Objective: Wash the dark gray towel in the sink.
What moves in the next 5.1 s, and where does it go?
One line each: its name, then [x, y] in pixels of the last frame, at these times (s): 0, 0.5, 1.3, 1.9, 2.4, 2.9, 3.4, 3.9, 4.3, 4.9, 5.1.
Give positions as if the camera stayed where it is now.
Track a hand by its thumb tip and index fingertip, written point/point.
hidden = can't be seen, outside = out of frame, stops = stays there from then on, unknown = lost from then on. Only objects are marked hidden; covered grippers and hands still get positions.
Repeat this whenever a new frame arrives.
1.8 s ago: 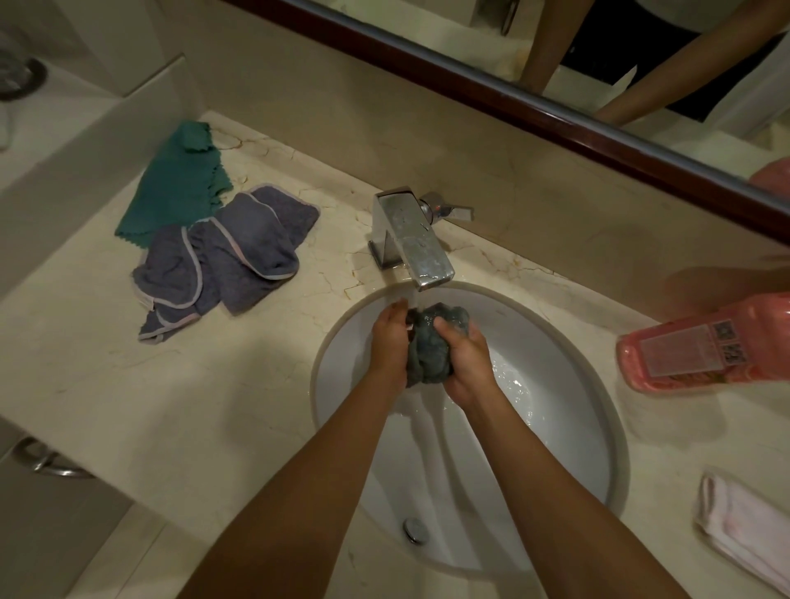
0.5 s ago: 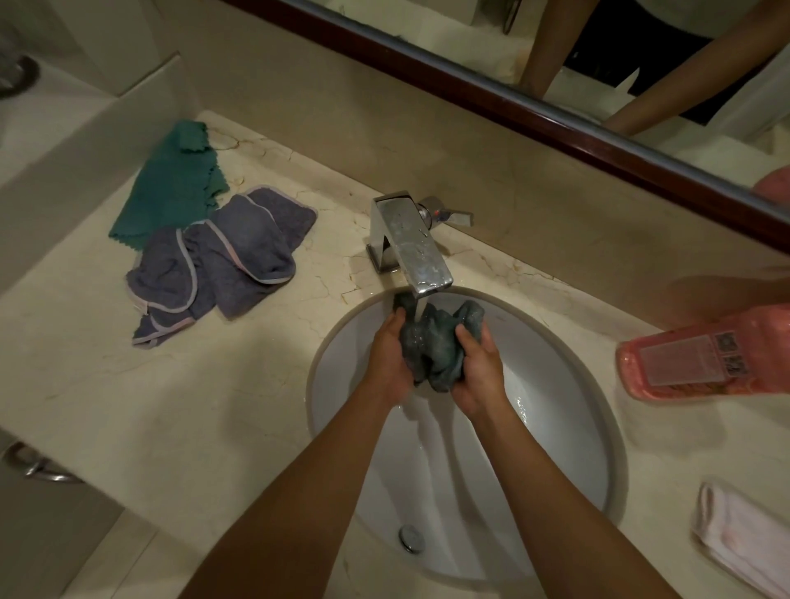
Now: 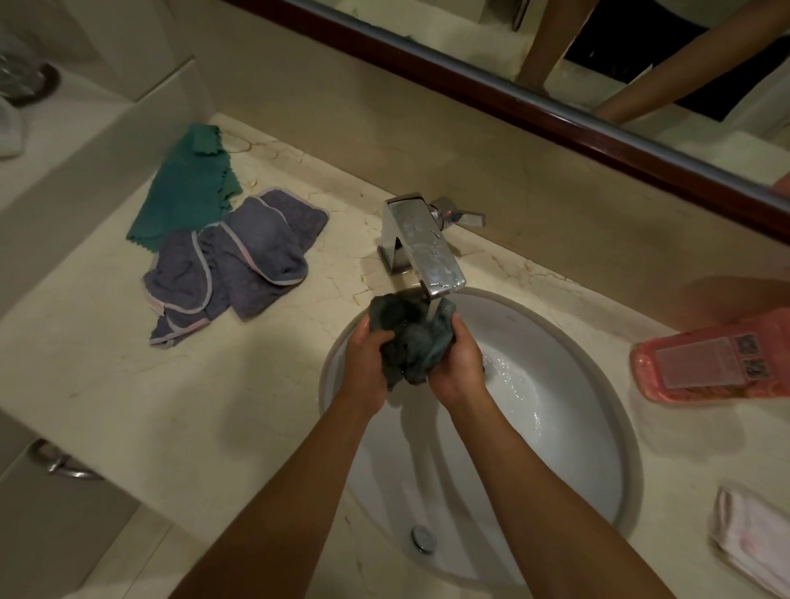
dark gray towel: [413, 337] [416, 349] [408, 343] [425, 347] [427, 343] [409, 348] [414, 340] [412, 329] [412, 345] [422, 352] [418, 354]
left hand: [400, 330]/[403, 307] [400, 334]/[391, 312] [397, 331]/[381, 300] [410, 340]/[393, 301] [429, 332]/[411, 321] [402, 311]/[407, 308] [392, 302]/[386, 294] [390, 296]/[383, 287] [415, 309]/[391, 309] [427, 326]/[426, 343] [409, 315]/[410, 330]
right hand: [452, 312]/[423, 313] [440, 316]/[425, 318] [428, 320]/[415, 310] [451, 317]/[431, 314] [457, 311]/[440, 306] [432, 324]/[409, 331] [439, 303]/[422, 300] [433, 291]/[418, 307] [423, 305]/[409, 302] [427, 303]/[411, 314] [433, 305]/[416, 318]

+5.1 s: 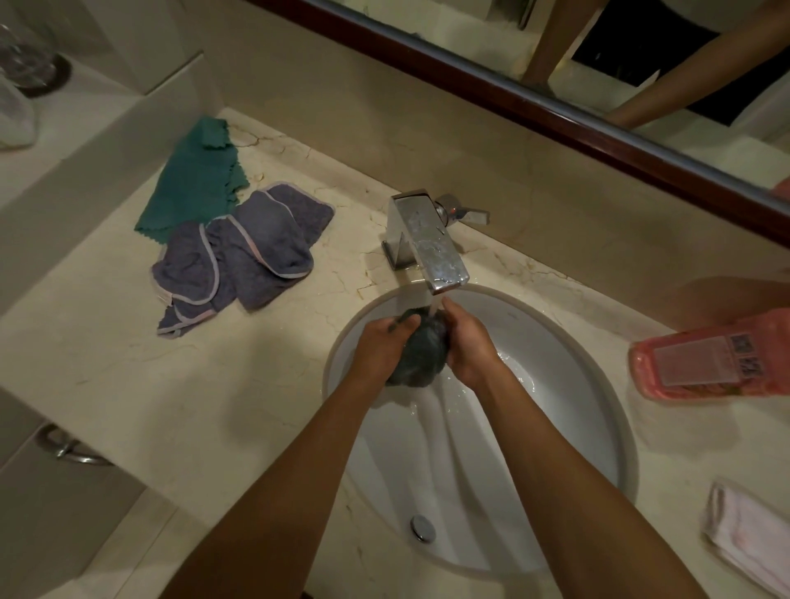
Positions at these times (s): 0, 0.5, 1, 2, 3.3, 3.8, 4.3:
dark gray towel: [421, 348] [420, 325] [424, 332] [424, 343] [444, 325] [442, 328] [455, 343]
left hand: [412, 310]/[413, 325] [401, 297]/[412, 303] [398, 305]/[412, 312] [407, 316]/[417, 321] [406, 309]/[435, 337] [420, 316]/[433, 311] [432, 304]/[440, 312]
right hand: [436, 300]/[419, 313] [446, 307]/[436, 308] [443, 299]/[430, 307] [443, 292]/[414, 310] [443, 314]/[441, 302] [465, 308]/[452, 305] [465, 326]/[460, 322]

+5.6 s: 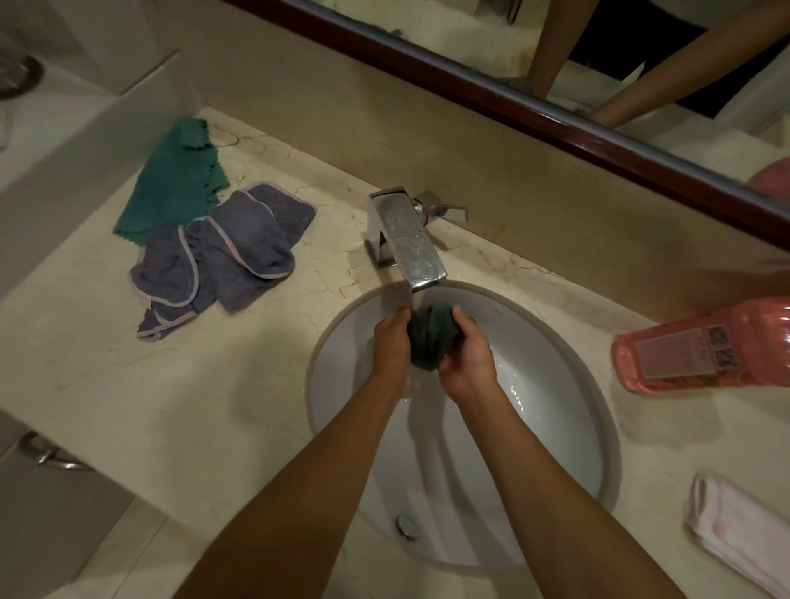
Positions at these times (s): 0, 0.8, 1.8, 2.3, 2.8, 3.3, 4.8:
dark gray towel: [432, 335] [400, 324] [431, 342] [431, 352] [420, 330] stops
left hand: [406, 308]/[424, 312] [384, 309]/[383, 300] [398, 314]/[414, 317] [400, 303]/[412, 305] [396, 302]/[414, 301] [391, 308]/[417, 318] [398, 304]/[412, 301]
right hand: [448, 309]/[437, 309] [423, 304]/[412, 304] [444, 312]/[424, 317] [447, 327]/[433, 332] [433, 314]/[419, 311] [441, 290]/[415, 299] [429, 318]/[421, 299]

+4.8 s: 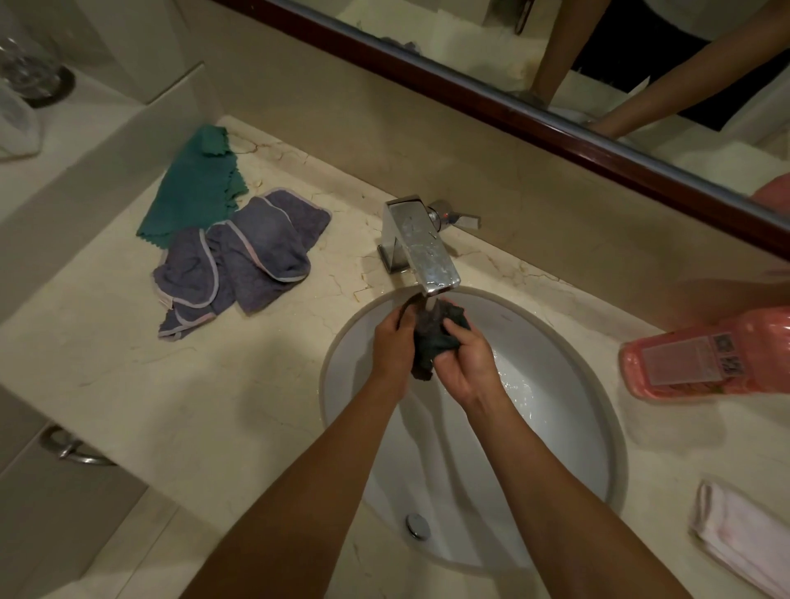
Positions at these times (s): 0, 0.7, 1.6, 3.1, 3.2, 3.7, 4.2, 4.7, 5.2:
dark gray towel: [434, 336] [428, 345] [443, 331] [415, 340] [413, 345] [423, 343] [422, 341] [427, 340] [424, 336]
left hand: [410, 309]/[424, 305] [401, 308]/[414, 310] [411, 317]/[426, 319] [392, 307]/[410, 312] [395, 305]/[416, 321] [411, 317]/[427, 344] [403, 310]/[419, 312] [408, 306]/[432, 321] [404, 308]/[423, 308]
right hand: [441, 322]/[433, 303] [433, 312]/[425, 320] [462, 300]/[441, 297] [436, 310]/[421, 311] [428, 316]/[409, 327] [425, 333]/[413, 347] [444, 322]/[415, 334] [426, 335]/[443, 304] [431, 311]/[412, 309]

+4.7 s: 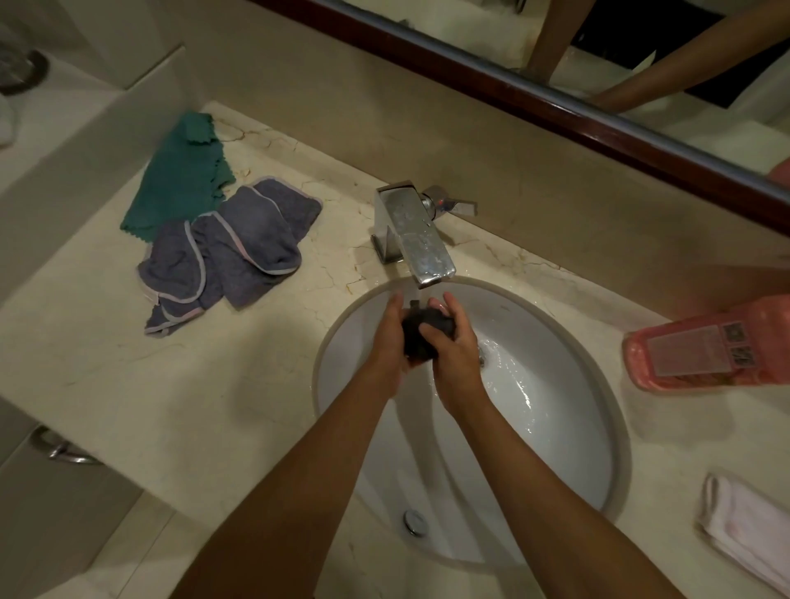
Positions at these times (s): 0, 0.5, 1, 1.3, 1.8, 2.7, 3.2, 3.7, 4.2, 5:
left hand: [403, 298]/[428, 313] [399, 300]/[418, 299] [406, 319]/[419, 298] [408, 309]/[425, 320] [380, 313]/[391, 302] [401, 300]/[423, 326] [408, 299]/[431, 325] [403, 304]/[423, 313] [414, 297]/[426, 293] [392, 287]/[416, 287]
right hand: [422, 328]/[439, 295] [427, 303]/[407, 301] [429, 297]/[415, 303] [437, 296]/[427, 294] [445, 305]/[437, 318] [422, 308]/[411, 327] [425, 300]/[408, 315] [436, 297]/[416, 309] [441, 304]/[432, 291] [497, 234]/[458, 217]

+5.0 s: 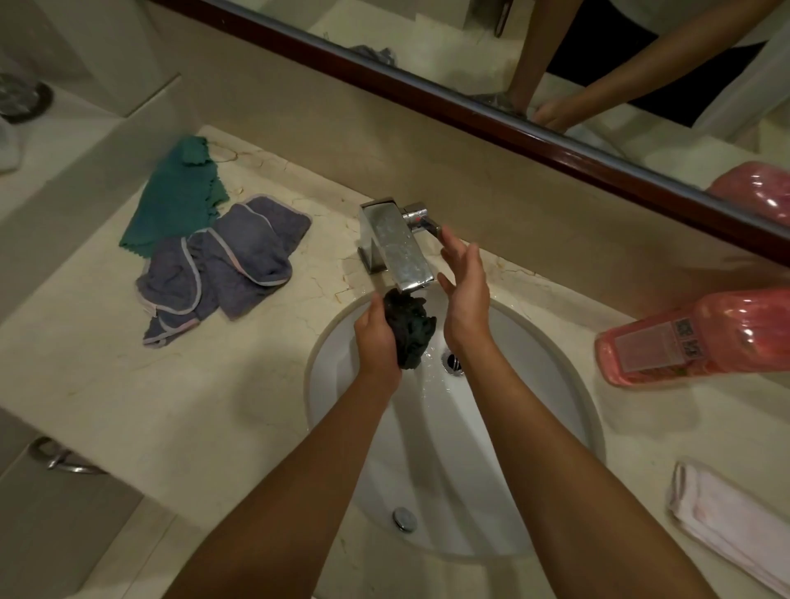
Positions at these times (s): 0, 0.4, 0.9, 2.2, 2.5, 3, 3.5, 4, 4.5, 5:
dark gray towel: [410, 327] [449, 362] [536, 384] [588, 344] [627, 350] [653, 354] [679, 359] [708, 363] [745, 322] [722, 322]
left hand: [378, 295]/[400, 295] [426, 321]/[449, 335] [519, 357]/[519, 359] [606, 269]/[583, 288] [657, 263]/[633, 312] [643, 255]/[638, 352] [601, 290]/[623, 367] outside/[727, 319] [734, 246]/[732, 361] [717, 241]/[689, 368]
right hand: [471, 243]/[435, 229] [460, 321]/[436, 322] [594, 339]/[563, 345] [657, 295]/[574, 285] [636, 287]/[588, 295] [705, 270]/[681, 362] [653, 298]/[637, 369] [661, 300]/[684, 321] outside [775, 265]/[785, 358]

